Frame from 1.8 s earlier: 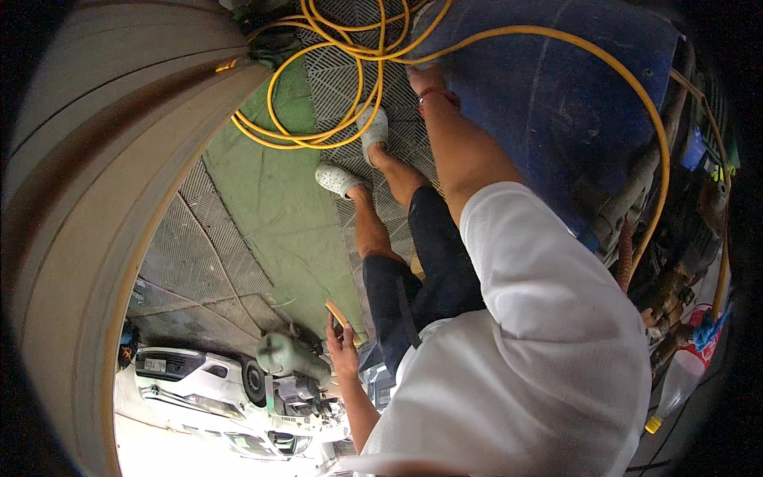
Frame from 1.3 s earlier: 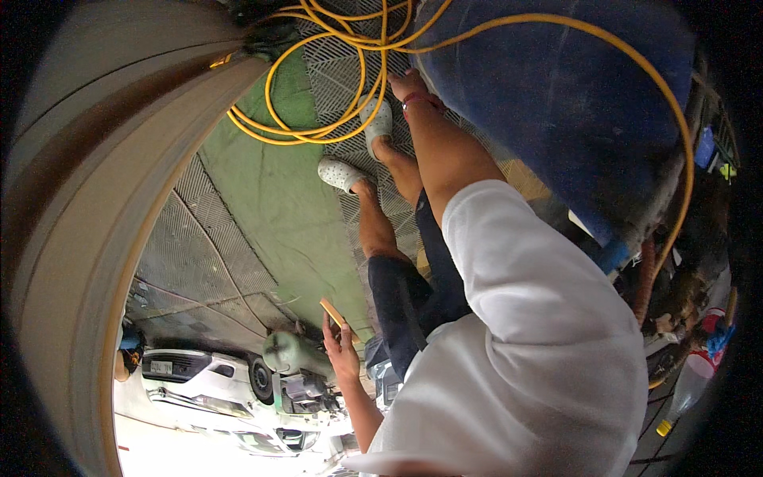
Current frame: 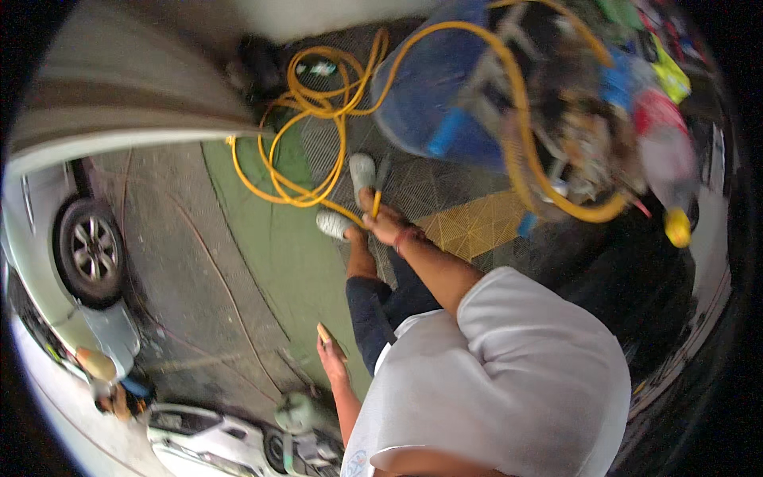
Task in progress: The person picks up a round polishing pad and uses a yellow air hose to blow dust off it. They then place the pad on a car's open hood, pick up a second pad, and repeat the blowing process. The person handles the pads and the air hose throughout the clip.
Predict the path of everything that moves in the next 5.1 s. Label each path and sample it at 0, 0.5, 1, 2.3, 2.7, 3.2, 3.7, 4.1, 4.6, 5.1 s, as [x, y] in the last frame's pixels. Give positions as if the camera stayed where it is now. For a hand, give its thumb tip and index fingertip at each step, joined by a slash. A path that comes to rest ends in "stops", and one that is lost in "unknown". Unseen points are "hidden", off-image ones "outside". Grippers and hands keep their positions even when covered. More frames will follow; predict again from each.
round tan polishing pad: [327, 337] [350, 304] [590, 330] [662, 197] [632, 206] [630, 195] [626, 179] [629, 170] [621, 180] [619, 183]
yellow hose with black nozzle: [377, 203] [439, 282] [548, 319] [639, 219] [624, 229] [622, 226] [621, 211] [625, 203] [619, 211] [615, 211]
left hand: [326, 336]/[320, 330] [341, 318]/[332, 297] [596, 326]/[590, 313] [666, 198]/[657, 190] [637, 214]/[625, 202] [636, 203]/[624, 190] [629, 186]/[617, 175] [632, 178]/[620, 169] [624, 189]/[611, 180] [624, 189]/[612, 177]
right hand: [362, 213]/[365, 207] [428, 302]/[421, 298] [563, 314]/[559, 306] [624, 225]/[618, 221] [636, 192]/[630, 187] [631, 186]/[625, 183] [634, 175]/[627, 173] [638, 144]/[629, 142] [634, 148]/[627, 146] [623, 162]/[619, 159]

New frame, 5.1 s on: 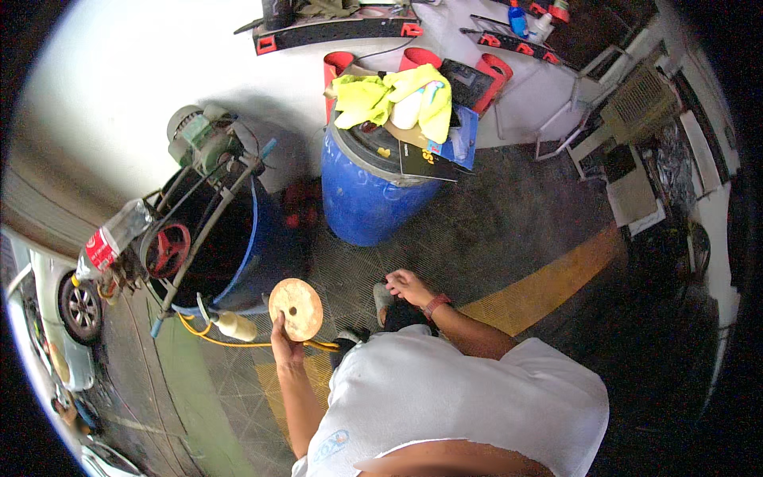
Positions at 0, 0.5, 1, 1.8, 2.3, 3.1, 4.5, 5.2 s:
round tan polishing pad: [296, 309] [292, 307] [299, 303] [295, 302] [295, 297] [293, 418] [295, 308] [319, 306]
yellow hose with black nozzle: [317, 345] [310, 346] [311, 343] [272, 280] [264, 309] [325, 410] [327, 305] [352, 329]
left hand: [279, 314]/[285, 305] [275, 310]/[283, 300] [279, 305]/[289, 300] [275, 293]/[286, 298] [279, 302]/[289, 301] [286, 433]/[287, 420] [277, 304]/[283, 308] [306, 305]/[307, 304]
right hand: [387, 280]/[387, 278] [385, 288]/[386, 289] [396, 283]/[394, 284] [358, 263]/[360, 266] [370, 238]/[372, 240] [330, 292]/[326, 282] [326, 251]/[330, 255] [436, 237]/[431, 246]

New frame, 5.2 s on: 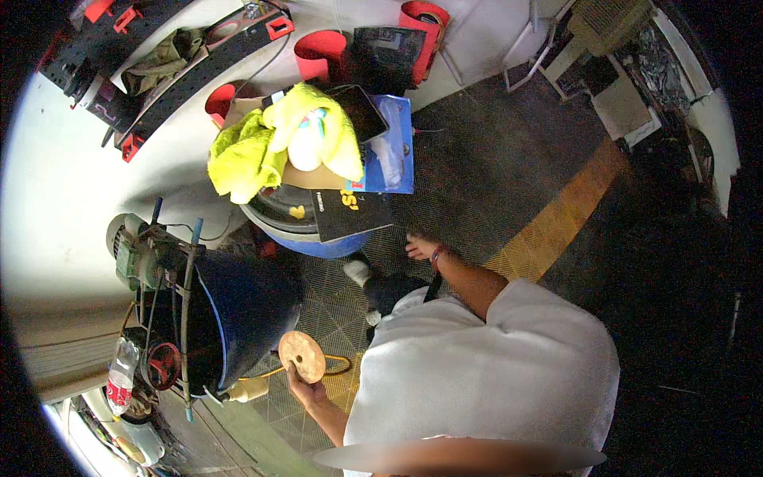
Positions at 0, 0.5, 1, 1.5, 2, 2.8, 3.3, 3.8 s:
round tan polishing pad: [302, 357] [330, 364] [358, 371] [374, 369] [387, 355] [370, 357] [362, 358] [377, 367]
yellow hose with black nozzle: [339, 368] [356, 355] [389, 349] [392, 346] [396, 328] [384, 333] [339, 331] [350, 335]
left hand: [289, 364]/[292, 355] [320, 373]/[317, 368] [352, 377]/[344, 381] [366, 375]/[363, 383] [373, 358]/[368, 365] [361, 367]/[359, 367] [351, 366]/[348, 361] [365, 373]/[365, 373]
right hand: [405, 234]/[404, 241] [420, 203]/[417, 209] [426, 156]/[428, 157] [390, 164]/[387, 169] [351, 148]/[350, 151] [423, 191]/[425, 188] [439, 223]/[439, 223] [402, 183]/[402, 185]

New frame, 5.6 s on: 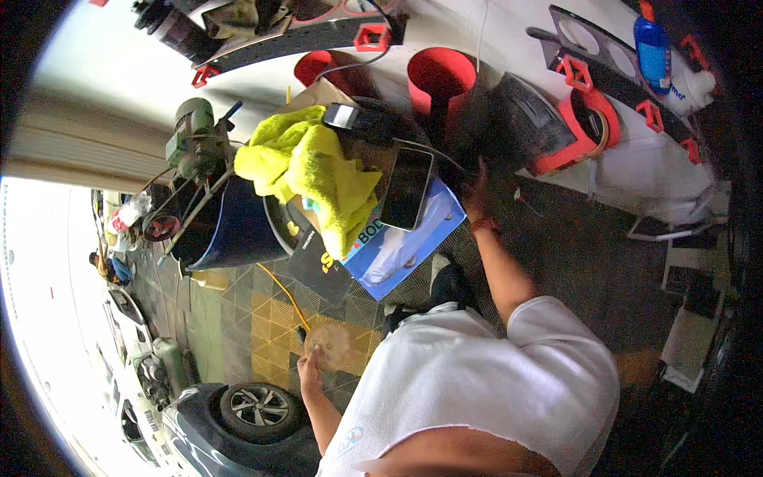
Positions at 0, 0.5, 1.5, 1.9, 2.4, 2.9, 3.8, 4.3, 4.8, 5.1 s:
black power cord with plug: [463, 171] [461, 152] [461, 105] [469, 91] [507, 98] [585, 166] [471, 25] outside [435, 139] [398, 207]
white charger with cable: hidden outside outside outside outside outside outside outside [396, 161] [378, 229]
right hand: [469, 177]/[473, 167] [463, 154]/[460, 154] [476, 103]/[478, 103] [486, 88]/[487, 85] [529, 81]/[512, 64] [626, 176]/[616, 155] outside outside [398, 167]/[406, 154] [383, 239]/[388, 215]

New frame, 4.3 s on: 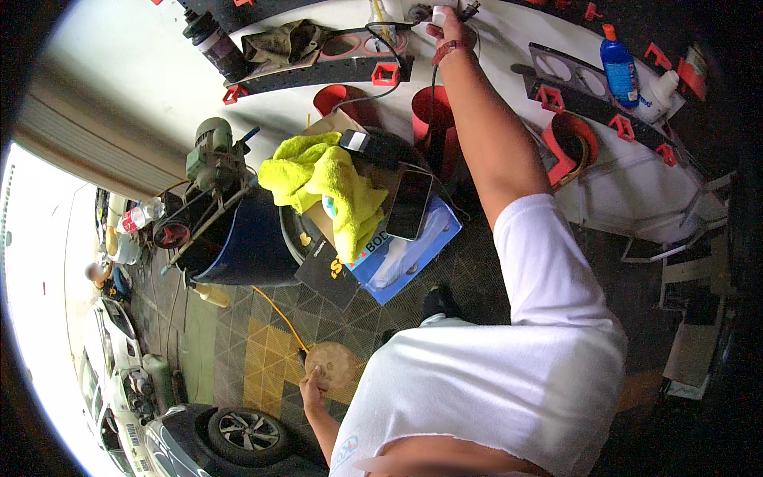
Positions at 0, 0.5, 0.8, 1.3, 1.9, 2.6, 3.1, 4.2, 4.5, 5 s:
round tan polishing pad: [330, 366] [330, 360] [329, 360] [327, 357] [299, 350] [292, 348] [311, 341] [298, 322] [277, 313] [246, 314]
yellow hose with black nozzle: [303, 346] [304, 343] [303, 341] [302, 341] [280, 355] [295, 379] [279, 338] [304, 349] [284, 345] [286, 302]
black power cord with plug: [467, 14] [435, 162] [402, 225] [454, 153] [456, 48] [450, 22] [463, 15] [435, 30] stops
white charger with cable: [441, 16] [401, 179] [383, 243] [396, 245] stops
left hand: [317, 367]/[321, 373] [318, 363]/[322, 365] [316, 361]/[320, 364] [314, 360]/[320, 363] [289, 351]/[293, 353] [274, 345]/[279, 352] [297, 334]/[290, 345] [281, 323]/[289, 327] [263, 318]/[275, 319] [236, 323]/[247, 318]
right hand: [440, 4]/[434, 10] [403, 184]/[409, 175] [387, 253]/[393, 232] [430, 156]/[432, 167] [454, 36]/[445, 42] [444, 12]/[444, 22] outside/[456, 7] [309, 337]/[308, 325] [288, 350]/[293, 343] [285, 310]/[284, 299]

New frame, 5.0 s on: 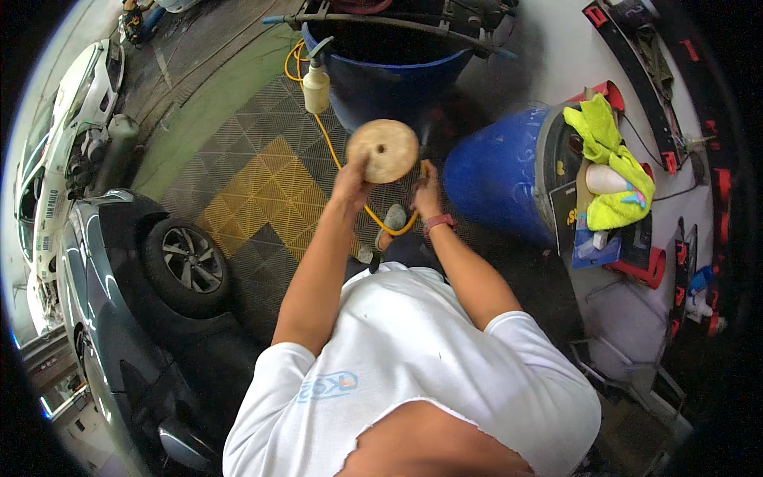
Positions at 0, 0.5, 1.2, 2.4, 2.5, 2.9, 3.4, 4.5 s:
round tan polishing pad: [383, 150] [324, 140] [339, 127] [341, 130] [342, 133] stops
yellow hose with black nozzle: [423, 171] [366, 134] [345, 135] [351, 144] [347, 143] [355, 148] [348, 148] [341, 137]
left hand: [365, 151]/[371, 153] [320, 140]/[317, 137] [334, 123]/[336, 122] [334, 124]/[341, 124] [332, 123]/[342, 127] [342, 134]/[345, 127] [338, 133]/[342, 126] [336, 140]/[342, 133]
right hand: [418, 178]/[421, 166] [369, 138]/[368, 127] [346, 142]/[351, 133] [352, 149]/[356, 142] [348, 149]/[352, 142] [356, 152]/[361, 145] [350, 153]/[354, 146] [342, 143]/[347, 136]

